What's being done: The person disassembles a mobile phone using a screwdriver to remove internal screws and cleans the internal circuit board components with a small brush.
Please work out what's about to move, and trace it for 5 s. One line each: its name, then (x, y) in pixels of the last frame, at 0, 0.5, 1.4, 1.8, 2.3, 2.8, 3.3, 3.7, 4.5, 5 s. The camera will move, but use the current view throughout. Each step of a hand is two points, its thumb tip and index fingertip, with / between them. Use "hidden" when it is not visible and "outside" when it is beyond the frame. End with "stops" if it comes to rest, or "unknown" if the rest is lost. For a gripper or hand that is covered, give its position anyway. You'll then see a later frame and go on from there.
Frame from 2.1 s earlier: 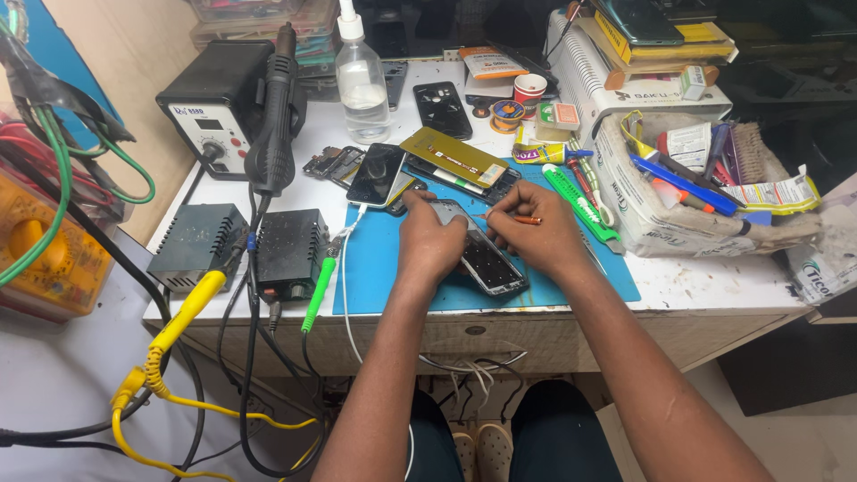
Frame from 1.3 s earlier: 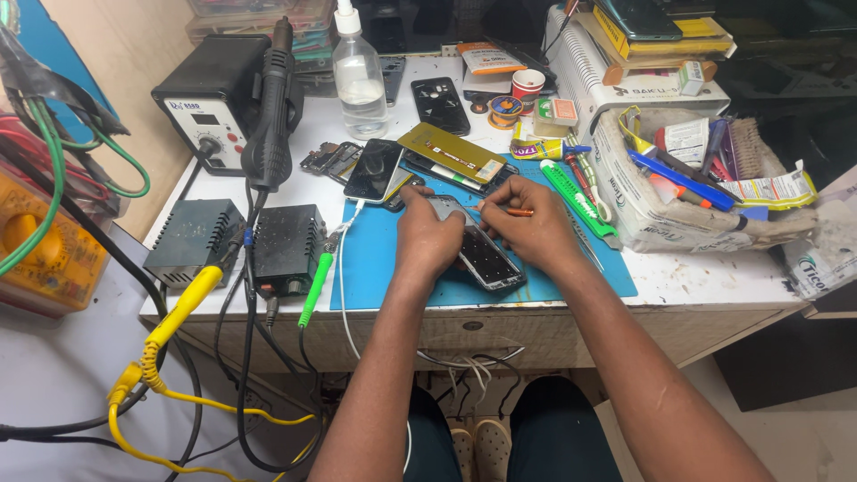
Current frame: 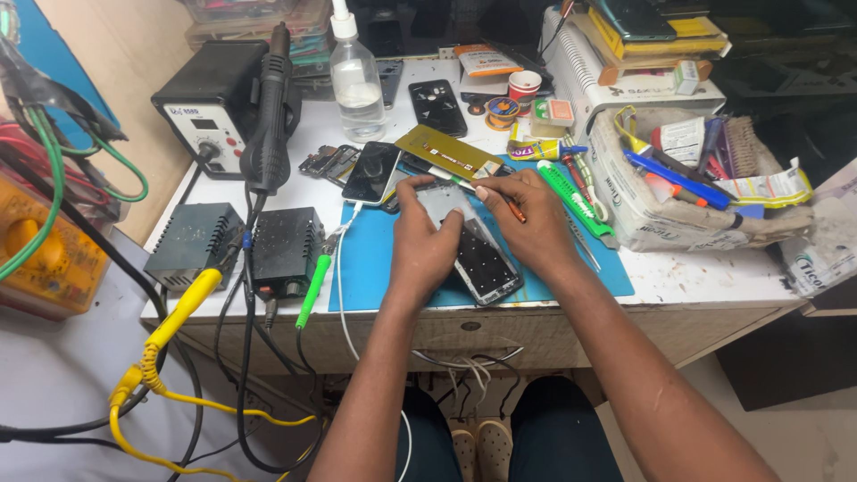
thin black and copper screwdriver: (503, 199) (503, 205) (502, 214) (498, 212) (497, 210) (486, 204) (492, 201) (500, 182) (501, 141) (521, 168)
left hand: (457, 208)/(430, 178) (455, 210)/(426, 179) (454, 211)/(424, 189) (454, 210)/(425, 188) (454, 210)/(425, 187) (456, 209)/(425, 188) (452, 213)/(427, 189) (455, 209)/(430, 178) (456, 211)/(433, 179) (479, 216)/(458, 172)
right hand: (479, 194)/(479, 182) (472, 190)/(476, 181) (483, 213)/(488, 211) (480, 215)/(487, 212) (475, 213)/(484, 209) (467, 201)/(474, 200) (468, 197)/(466, 196) (474, 169)/(469, 158) (485, 138)/(492, 129) (483, 173)/(495, 194)

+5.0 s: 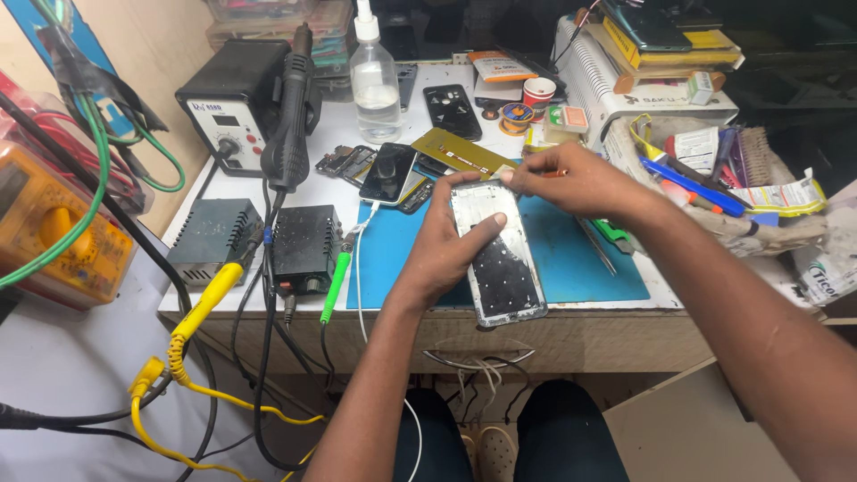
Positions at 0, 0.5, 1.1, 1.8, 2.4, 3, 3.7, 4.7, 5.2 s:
opened phone chassis: (497, 253) (489, 239) (469, 250) (469, 252) (471, 253) (469, 253) (497, 227) (444, 235) (435, 228)
thin black and copper screwdriver: (541, 174) (557, 202) (561, 251) (551, 252) (549, 250) (549, 254) (565, 216) (552, 241) (580, 229)
left hand: (501, 219)/(480, 177) (520, 259)/(460, 173) (515, 280)/(470, 199) (509, 275)/(469, 207) (510, 273)/(470, 208) (507, 272)/(467, 210) (525, 257)/(457, 164) (494, 235)/(491, 210) (480, 226)/(475, 202)
right hand: (504, 179)/(514, 199) (531, 195)/(529, 209) (541, 244)/(546, 245) (531, 246)/(537, 244) (529, 244)/(534, 241) (532, 245)/(536, 243) (529, 200)/(529, 219) (516, 231)/(518, 257) (558, 209)/(545, 200)

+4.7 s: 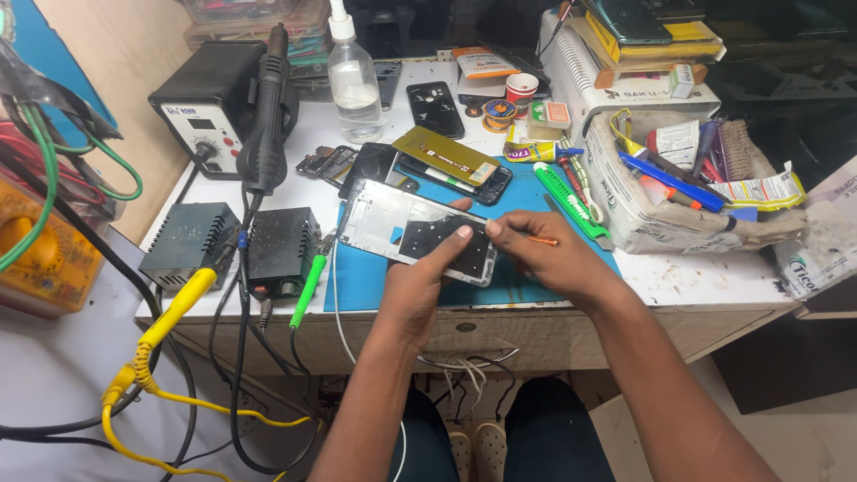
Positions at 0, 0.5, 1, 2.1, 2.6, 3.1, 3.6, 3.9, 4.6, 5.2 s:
opened phone chassis: (418, 233) (408, 226) (408, 224) (411, 227) (410, 228) (402, 243) (490, 217) (477, 233) (466, 227) (456, 225)
thin black and copper screwdriver: (528, 237) (555, 221) (530, 244) (522, 261) (539, 189) (526, 208) stops
left hand: (467, 233)/(465, 206) (453, 223)/(449, 199) (453, 221)/(447, 197) (456, 227)/(451, 205) (452, 228)/(444, 203) (449, 227)/(433, 203) (462, 268)/(452, 196) (438, 167)/(504, 168) (432, 172)/(484, 178) (427, 169)/(472, 177)
right hand: (491, 227)/(494, 254) (533, 204)/(520, 195) (507, 242)/(506, 235) (494, 257)/(495, 251) (506, 214)/(535, 234) (486, 238)/(487, 243) (533, 177)/(521, 167) (489, 168)/(480, 157) (594, 189)/(627, 166) (581, 138)/(582, 147)

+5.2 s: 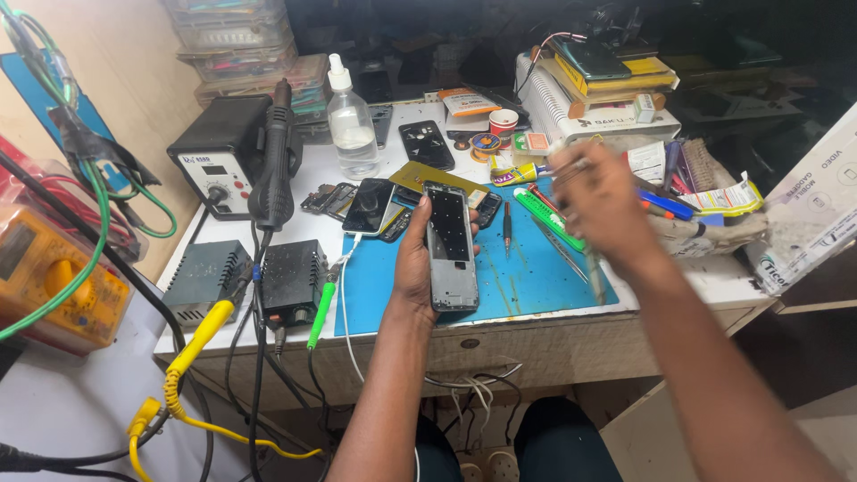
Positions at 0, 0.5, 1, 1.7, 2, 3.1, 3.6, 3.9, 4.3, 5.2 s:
opened phone chassis: (450, 248) (450, 247) (450, 244) (449, 243) (447, 242) (468, 250) (455, 225) stops
pale green toothbrush: (587, 234) (522, 224) (517, 224) (514, 227) (537, 211) (534, 177) (515, 167) (521, 128) (507, 129) (516, 141)
left hand: (420, 199)/(461, 204) (412, 203)/(459, 198) (411, 199)/(460, 195) (410, 199)/(459, 198) (412, 196)/(458, 197) (436, 207)/(469, 194) (414, 177)/(465, 174) (435, 174)/(478, 184) (439, 172)/(483, 179) (437, 173)/(485, 181)
right hand: (552, 163)/(555, 171) (491, 212)/(487, 206) (483, 218)/(473, 217) (479, 221)/(468, 219) (517, 202)/(505, 182) (501, 183)/(483, 171) (499, 183)/(478, 172) (484, 174)/(461, 173) (474, 183)/(454, 180) (494, 177)/(474, 177)

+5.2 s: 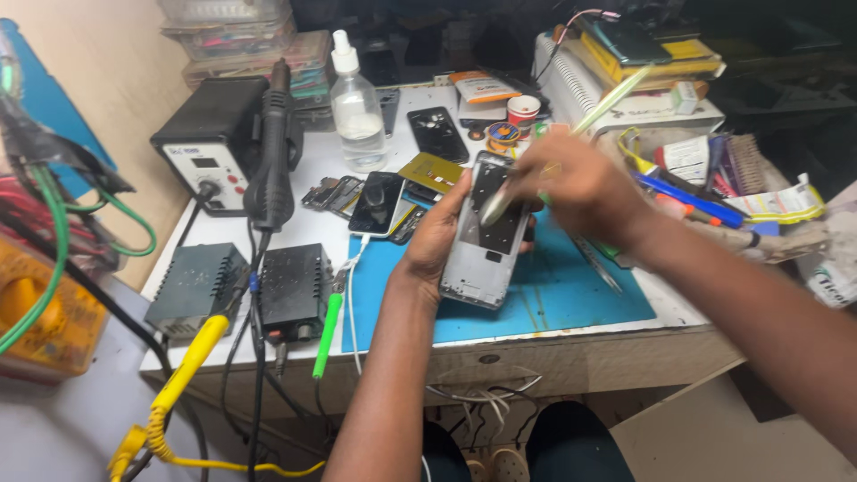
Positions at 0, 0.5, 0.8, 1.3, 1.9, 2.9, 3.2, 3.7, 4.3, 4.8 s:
opened phone chassis: (486, 232) (488, 231) (491, 227) (483, 223) (484, 230) (476, 220) (472, 221) (468, 219) (474, 192) (450, 203)
pale green toothbrush: (565, 143) (561, 186) (542, 219) (567, 209) (582, 122) (557, 158) (603, 161) (586, 157) (559, 235) (536, 230)
left hand: (463, 174)/(517, 184) (463, 167)/(513, 179) (465, 168)/(509, 175) (454, 166)/(515, 181) (458, 167)/(514, 177) (441, 164)/(497, 169) (437, 167)/(496, 172) (430, 166)/(489, 169) (416, 162)/(440, 148) (388, 165)/(455, 148)
right hand: (534, 184)/(513, 184) (539, 226)/(508, 235) (555, 253)/(529, 260) (543, 277)/(520, 281) (543, 152)/(525, 155) (530, 152)/(511, 146) (563, 148)/(554, 137) (551, 137)/(546, 127) (513, 221)/(516, 227) (492, 228)/(499, 218)

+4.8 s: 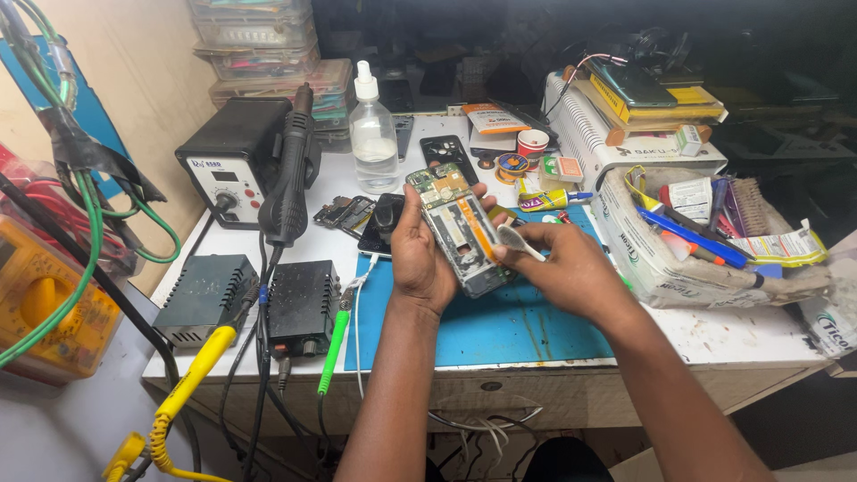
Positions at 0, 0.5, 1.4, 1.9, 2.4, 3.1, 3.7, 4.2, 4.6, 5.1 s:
opened phone chassis: (461, 229) (457, 232) (481, 212) (480, 213) (477, 218) (492, 225) (496, 236) (497, 230) (502, 231) (509, 236)
pale green toothbrush: (542, 260) (516, 252) (519, 228) (519, 229) (560, 215) (553, 198) (536, 206) (637, 132) (655, 169) (620, 162)
left hand: (403, 190)/(468, 178) (412, 187)/(448, 169) (464, 201)/(495, 186) (464, 199)/(499, 186) (449, 199)/(491, 193) (477, 197)/(505, 178) (488, 202)/(522, 198) (474, 196)/(524, 196) (474, 199)/(535, 199) (481, 203)/(543, 203)
right hand: (500, 255)/(506, 246) (463, 241)/(466, 224) (479, 213)/(480, 195) (478, 214)/(479, 195) (517, 195)/(514, 179) (505, 231)/(503, 220) (496, 252)/(488, 254) (553, 164)/(561, 161) (581, 187)/(594, 175) (538, 174)/(544, 171)

